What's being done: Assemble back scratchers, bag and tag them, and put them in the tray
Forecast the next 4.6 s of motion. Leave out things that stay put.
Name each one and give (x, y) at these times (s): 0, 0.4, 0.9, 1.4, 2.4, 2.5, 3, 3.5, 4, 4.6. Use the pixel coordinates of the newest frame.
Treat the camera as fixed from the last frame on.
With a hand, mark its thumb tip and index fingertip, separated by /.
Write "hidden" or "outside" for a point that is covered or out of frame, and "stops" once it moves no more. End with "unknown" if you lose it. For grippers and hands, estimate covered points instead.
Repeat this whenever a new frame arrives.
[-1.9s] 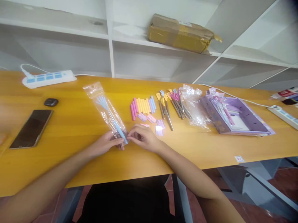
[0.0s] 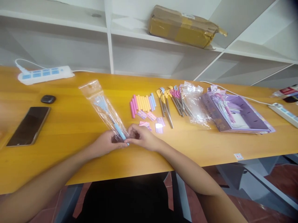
blue back scratcher in clear bag: (109, 114) (108, 113) (109, 113) (114, 113) (127, 163) (126, 164) (127, 167) (127, 170) stops
pink paper tag: hidden hidden hidden hidden hidden hidden hidden (140, 124) (132, 123) (129, 127)
left hand: (127, 145)/(127, 141) (127, 141)/(126, 142) (126, 142)/(126, 142) (125, 142)/(126, 139) (117, 130)/(120, 125) (118, 130)/(121, 124) (120, 130)/(123, 127) (119, 128)/(124, 126) (116, 129)/(126, 125) (116, 129)/(126, 124)
right hand: (124, 142)/(130, 137) (126, 139)/(133, 142) (126, 138)/(133, 141) (128, 138)/(135, 142) (125, 157)/(128, 156) (128, 141)/(130, 144) (147, 130)/(143, 123) (142, 123)/(146, 124) (135, 125)/(138, 123) (135, 126)/(132, 124)

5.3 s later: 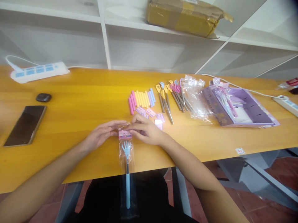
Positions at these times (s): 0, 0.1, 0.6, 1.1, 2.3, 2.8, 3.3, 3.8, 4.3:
blue back scratcher in clear bag: (127, 168) (127, 168) (128, 168) (128, 167) (128, 170) (127, 171) (128, 170) (128, 171) (127, 175)
left hand: (113, 127)/(126, 123) (114, 127)/(126, 123) (114, 127)/(127, 123) (124, 135)/(127, 122) (123, 135)/(125, 138) (125, 134)/(120, 141) (125, 137)/(120, 140) (125, 139)/(120, 140) (125, 143)/(121, 143)
right hand: (131, 132)/(125, 132) (131, 132)/(126, 133) (131, 126)/(128, 116) (132, 125)/(129, 118) (132, 132)/(127, 132) (131, 135)/(124, 135) (130, 135)/(125, 132) (125, 139)/(134, 139) (129, 143)/(134, 144)

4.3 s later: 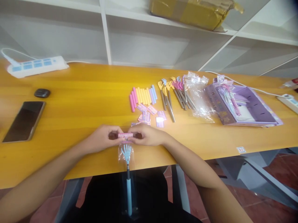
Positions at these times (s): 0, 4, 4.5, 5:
metal scratcher rod with pink claw: hidden hidden (179, 92) (151, 79)
left hand: (125, 140)/(122, 140) (122, 131)/(127, 129) stops
right hand: (130, 140)/(134, 141) (182, 91)/(184, 90) (173, 91)/(176, 96) (148, 81)/(150, 85)

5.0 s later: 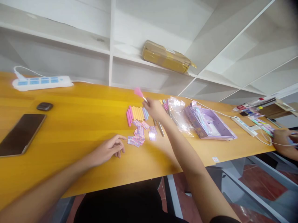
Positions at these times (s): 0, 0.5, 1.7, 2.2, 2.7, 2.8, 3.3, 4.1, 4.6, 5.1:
metal scratcher rod with pink claw: (146, 101) (122, 115) (144, 123) (158, 120) (145, 127) (144, 126) (145, 126) (144, 124) (145, 126) (144, 127)
pink handle grip: (129, 119) hidden (119, 134) (123, 139) stops
left hand: (123, 143)/(126, 141) (123, 145)/(126, 142) (121, 140)/(122, 142) (122, 141)/(121, 149) (124, 140)/(122, 149) (124, 141)/(123, 148) (122, 142)/(124, 146) (122, 140)/(124, 134) (122, 142)/(124, 136) (122, 143)/(125, 137)
right hand: (144, 102)/(145, 106) (123, 116)/(126, 115) (136, 123)/(142, 134) (155, 114)/(155, 127) (150, 116)/(141, 127) (151, 116)/(142, 125) (147, 119)/(140, 128) (158, 114)/(146, 118) (160, 112)/(149, 118) (158, 113)/(148, 120)

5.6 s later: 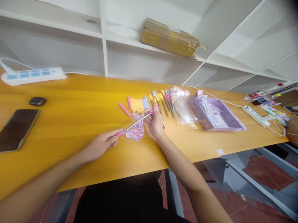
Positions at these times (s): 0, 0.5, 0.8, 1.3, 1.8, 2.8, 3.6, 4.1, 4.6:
metal scratcher rod with pink claw: (141, 120) (140, 121) (140, 121) (138, 121) (137, 122) (132, 125) (130, 127) (129, 130) (131, 128)
left hand: (119, 137)/(123, 129) (118, 137)/(123, 130) (118, 136)/(122, 130) (118, 136)/(122, 129) (118, 137)/(122, 131) (119, 137)/(123, 133) (119, 136)/(123, 132) (120, 136)/(124, 137) (121, 137)/(125, 132)
right hand: (157, 105)/(147, 115) (156, 105)/(147, 116) (155, 105)/(145, 117) (151, 108)/(141, 118) (150, 110)/(139, 119) (139, 115)/(131, 125) (137, 117)/(129, 127) (138, 119)/(129, 128) (141, 116)/(129, 124)

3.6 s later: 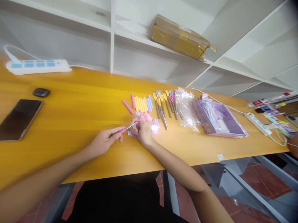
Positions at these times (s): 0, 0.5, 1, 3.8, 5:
left hand: (122, 133)/(126, 129) (123, 134)/(126, 134) (124, 134)/(127, 130) (126, 136)/(128, 129) (123, 136)/(120, 142)
right hand: (141, 115)/(132, 125) (142, 117)/(132, 126) (146, 114)/(133, 122) (151, 109)/(133, 119) (144, 114)/(128, 126)

